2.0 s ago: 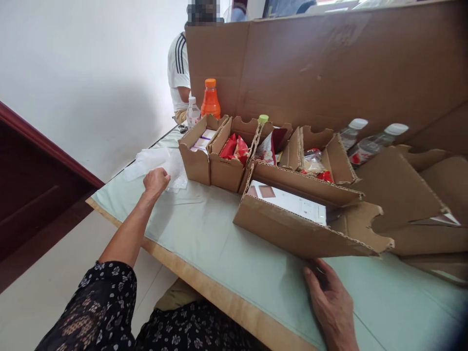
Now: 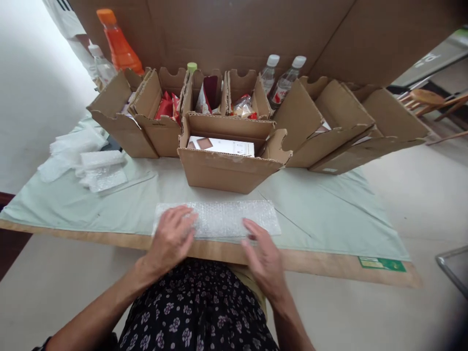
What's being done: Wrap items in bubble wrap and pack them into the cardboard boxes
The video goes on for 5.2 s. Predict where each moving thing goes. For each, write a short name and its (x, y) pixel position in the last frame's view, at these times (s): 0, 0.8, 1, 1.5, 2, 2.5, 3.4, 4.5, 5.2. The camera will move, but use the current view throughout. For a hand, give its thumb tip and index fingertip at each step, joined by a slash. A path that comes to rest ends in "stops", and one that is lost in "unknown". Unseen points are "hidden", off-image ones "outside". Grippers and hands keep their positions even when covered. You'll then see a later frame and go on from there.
clear bubble wrap strip: (217, 218) (223, 219) (218, 220) (188, 224) (168, 198) (173, 196) (171, 204) (176, 237) (290, 162)
left hand: (187, 222)/(194, 212) (166, 212)/(165, 211) (166, 189)/(165, 178) (165, 169)/(167, 153) (167, 231)/(171, 212) (168, 215)/(158, 197) (163, 229)/(162, 215) (171, 234)/(181, 225) (190, 218)/(197, 200)
right hand: (241, 241)/(237, 223) (272, 223)/(273, 226) (258, 245)/(257, 245) (207, 261)/(207, 277) (196, 214)/(177, 220) (188, 223)/(181, 219) (180, 225)/(174, 223) (185, 232)/(191, 210) (293, 169)/(301, 146)

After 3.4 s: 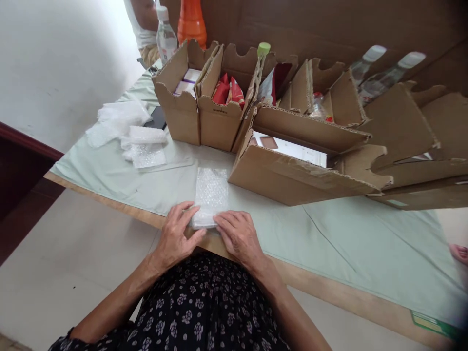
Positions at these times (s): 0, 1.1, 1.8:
clear bubble wrap strip: (211, 200) (218, 239) (437, 201)
left hand: (200, 223)/(201, 209) (216, 235)/(220, 224) (237, 222)/(241, 203)
right hand: (217, 224)/(210, 220) (232, 237)/(235, 212) (440, 212)/outside

